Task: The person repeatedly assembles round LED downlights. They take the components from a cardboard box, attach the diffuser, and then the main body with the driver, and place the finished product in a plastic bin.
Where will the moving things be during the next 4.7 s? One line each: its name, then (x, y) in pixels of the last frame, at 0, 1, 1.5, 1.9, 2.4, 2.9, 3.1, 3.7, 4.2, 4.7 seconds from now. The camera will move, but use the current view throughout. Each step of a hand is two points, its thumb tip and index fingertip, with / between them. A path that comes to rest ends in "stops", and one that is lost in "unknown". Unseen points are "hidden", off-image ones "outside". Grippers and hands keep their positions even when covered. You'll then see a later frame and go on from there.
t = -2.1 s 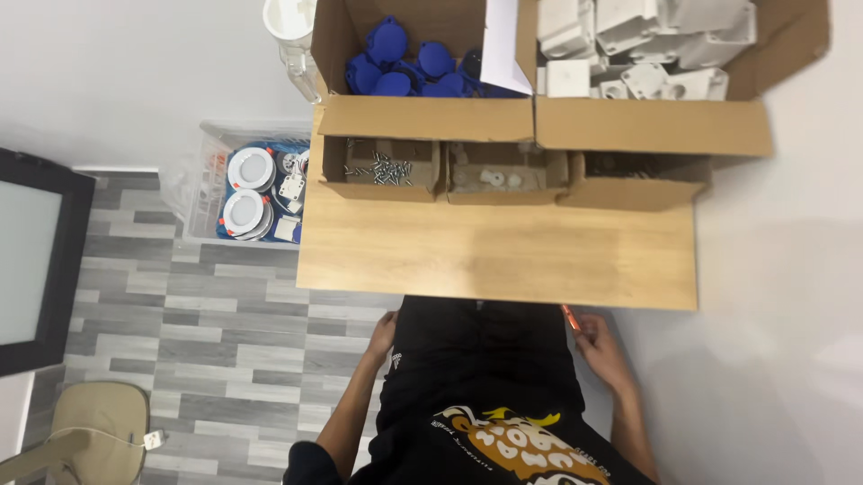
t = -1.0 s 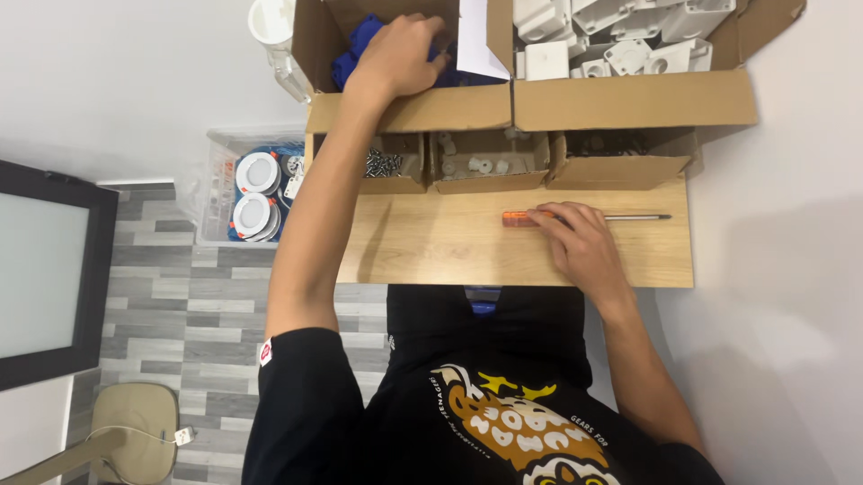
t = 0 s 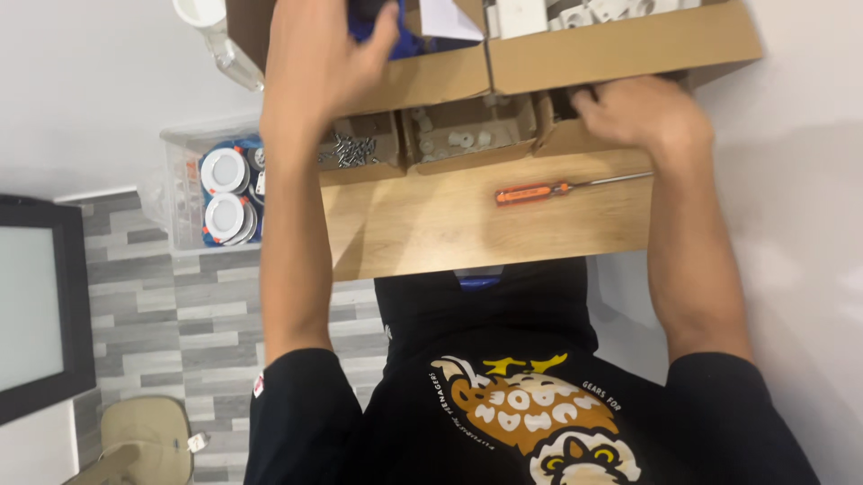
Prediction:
black rubber gasket: hidden hidden (545, 209) (497, 227) (486, 223) (485, 226) stops
left hand: (388, 29)/(364, 15) (500, 251)/(483, 216) (476, 241)/(465, 211) (479, 245)/(481, 230) (475, 239)/(481, 238) (475, 238)/(479, 238) (478, 241)/(482, 242) (484, 243)/(485, 239) (484, 243)/(482, 237) (478, 247)/(481, 246)
right hand: (578, 95)/(589, 84) (620, 88)/(616, 85) (565, 203)/(567, 192) (514, 230)/(522, 215) (508, 237)/(508, 225) (504, 242)/(502, 236) (503, 239)/(502, 235) (504, 235)/(503, 232) (507, 239)/(506, 238) (507, 243)/(505, 246)

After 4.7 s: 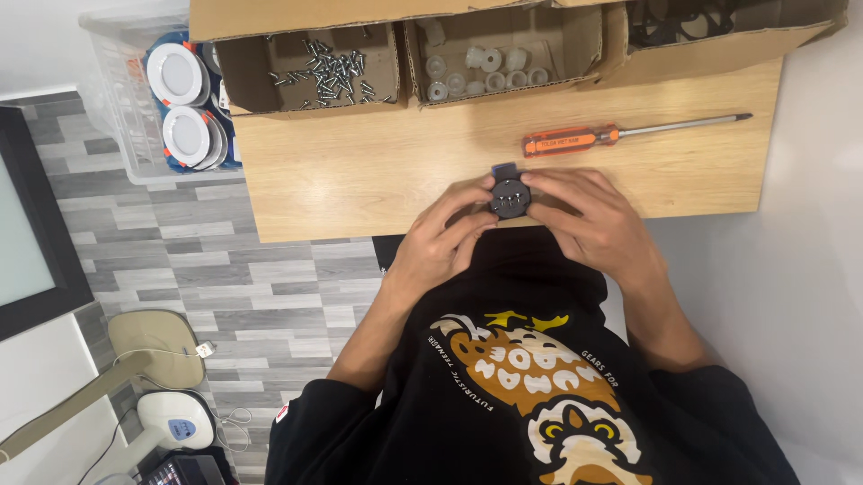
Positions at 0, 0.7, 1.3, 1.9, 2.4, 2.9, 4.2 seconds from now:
blue capped socket with black core: (510, 194) (506, 205) (505, 207) (490, 212) (470, 222) (453, 212) (475, 198)
black rubber gasket: (510, 194) (506, 207) (505, 209) (491, 213) (473, 222) (455, 215) (476, 201)
left hand: (495, 218)/(499, 216) (511, 226)/(504, 171) (513, 223)/(502, 182) (498, 230)/(478, 181) (494, 242)/(475, 186) (477, 242)/(451, 163) (449, 200)/(465, 156)
right hand: (532, 210)/(528, 213) (528, 194)/(522, 180) (522, 190)/(522, 186) (635, 42)/(637, 37) unknown

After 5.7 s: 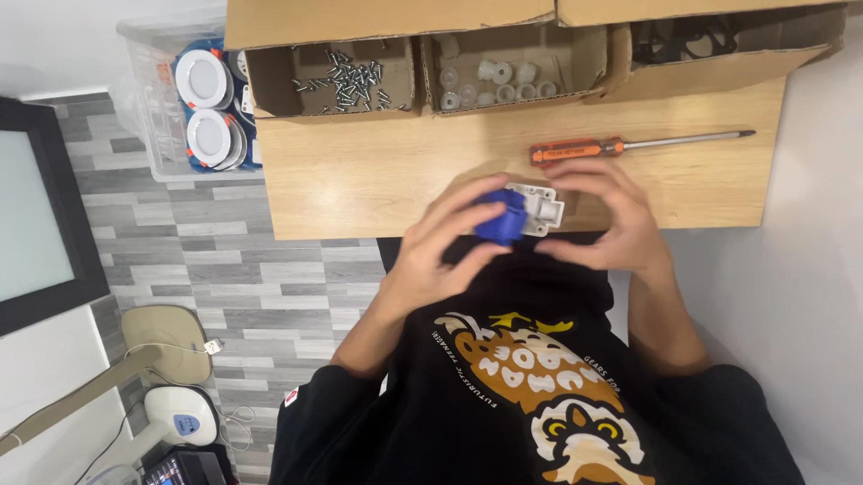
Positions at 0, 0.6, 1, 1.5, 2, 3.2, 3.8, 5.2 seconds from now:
blue capped socket with black core: (500, 217) (538, 214) (539, 214) (536, 214) (532, 215) (540, 218) (540, 218) (542, 225)
white plastic housing: (537, 210) (559, 205) (559, 204) (558, 204) (535, 220) hidden (538, 205) (544, 218)
translucent white grommet: hidden hidden hidden hidden hidden (513, 191) (574, 267) hidden
left hand: (509, 242)/(510, 198) (544, 237)/(554, 212) (542, 245)/(547, 219) (546, 246)/(550, 222) (566, 176)/(528, 82) (549, 200)/(561, 183) (584, 286)/(585, 259) (555, 246)/(556, 210)
right hand: (536, 240)/(552, 181) (526, 237)/(540, 175) (527, 235)/(541, 178) (527, 238)/(540, 180) (525, 241)/(538, 181) (554, 243)/(575, 190) (562, 269)/(585, 266) (573, 225)/(575, 214)

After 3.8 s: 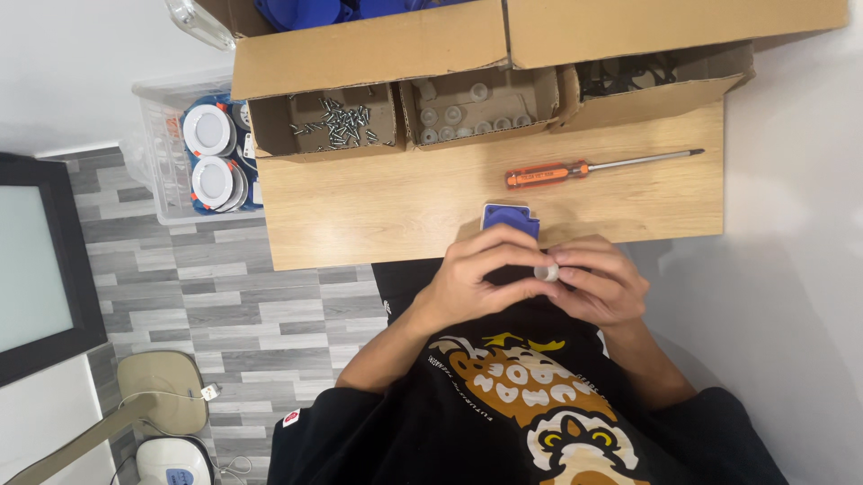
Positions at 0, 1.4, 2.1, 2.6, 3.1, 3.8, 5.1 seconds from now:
orange-handled screwdriver: (603, 166) (603, 166) (603, 166) (601, 163) (635, 207) (479, 137) (601, 157)
blue capped socket with black core: (510, 224) (511, 234) (521, 251) (503, 240) (501, 237) (497, 226) (494, 225)
white plastic housing: (507, 216) (512, 227) (526, 223) (503, 232) (501, 229) (494, 230) (487, 229)
left hand: (555, 287)/(552, 262) (528, 254)/(523, 219) (533, 261)/(532, 247) (518, 260)/(511, 229) (516, 259)/(506, 228) (512, 247)/(499, 213) (397, 210)/(391, 183)
right hand: (538, 277)/(557, 272) (546, 237)/(546, 226) (564, 243)/(558, 219) (544, 193)/(545, 161) (610, 211)/(625, 184) (509, 162)/(513, 133) (680, 172)/(746, 145)

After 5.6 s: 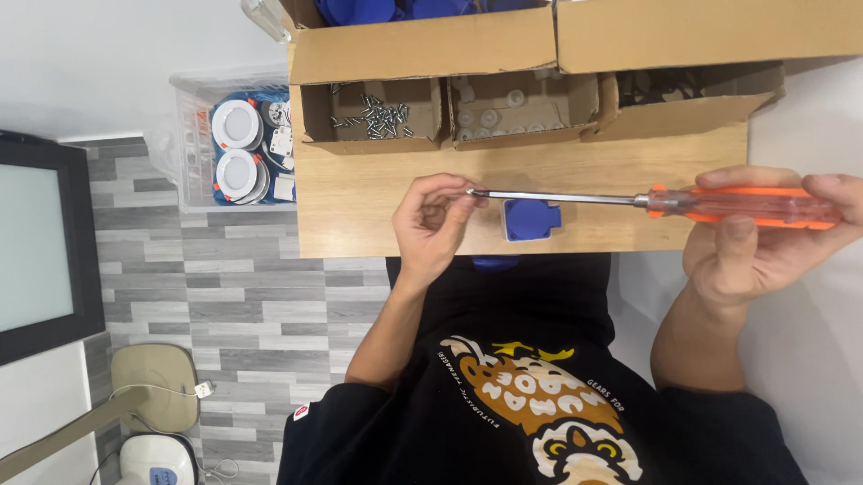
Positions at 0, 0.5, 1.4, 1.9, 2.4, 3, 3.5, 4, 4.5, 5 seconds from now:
orange-handled screwdriver: (645, 201) (645, 202) (704, 173) (664, 212) (629, 212) (625, 225) (624, 233) (629, 231) stops
white plastic housing: (523, 222) (523, 222) (521, 229) (510, 241) stops
small silver screw: (469, 191) (471, 200) (549, 218) (556, 231) stops
left hand: (474, 200)/(465, 183) (477, 206)/(474, 198) (549, 262)/(545, 193) (527, 254)/(549, 216) (539, 261)/(551, 216) stops
right hand: (745, 214)/(816, 186) (744, 210)/(813, 181) (814, 140)/(769, 113) (736, 210)/(764, 142) (672, 230)/(732, 143) (585, 259)/(696, 174) (649, 262)/(671, 199) (610, 291)/(697, 197) (649, 280)/(669, 221) (670, 263)/(693, 202)

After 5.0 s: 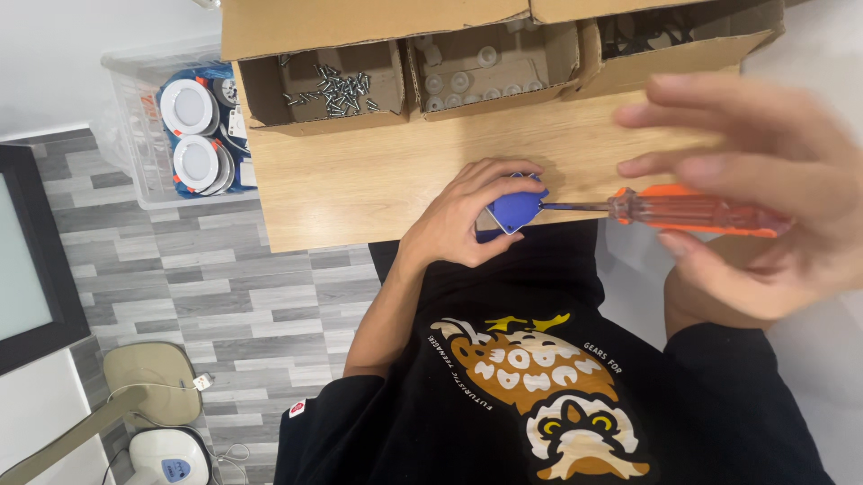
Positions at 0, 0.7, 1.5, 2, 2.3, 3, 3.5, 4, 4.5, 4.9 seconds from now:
orange-handled screwdriver: (623, 206) (606, 219) (605, 210) (602, 227) (604, 210) (603, 211) (598, 212) (587, 187) (573, 90) (412, 61)
blue capped socket with black core: (516, 205) (518, 207) (517, 206) (517, 206) (517, 207) (519, 206) (517, 203) (511, 193) (504, 186) (502, 189)
white plastic housing: (491, 218) (492, 218) (493, 219) (493, 219) (493, 220) (493, 219) (492, 217) (490, 211) (493, 197) (491, 196)
small silver screw: (539, 205) (544, 207) (542, 206) (543, 206) (544, 205) (547, 206) (542, 201) (536, 186) hidden hidden
left hand: (523, 235)/(539, 191) (524, 235)/(541, 193) (524, 234)/(541, 192) (526, 235)/(541, 192) (525, 235)/(541, 192) (528, 234)/(542, 191) (528, 231)/(540, 184) (522, 218)/(531, 173) (529, 221)/(511, 159) (526, 220)/(508, 158)
right hand: (665, 237)/(693, 172) (558, 255)/(672, 193) (567, 222)/(671, 183) (632, 254)/(646, 224) (574, 243)/(645, 182) (596, 240)/(640, 197) (634, 236)/(644, 199) (578, 231)/(653, 141) (655, 95)/(641, 51) (444, 82)/(457, 42)

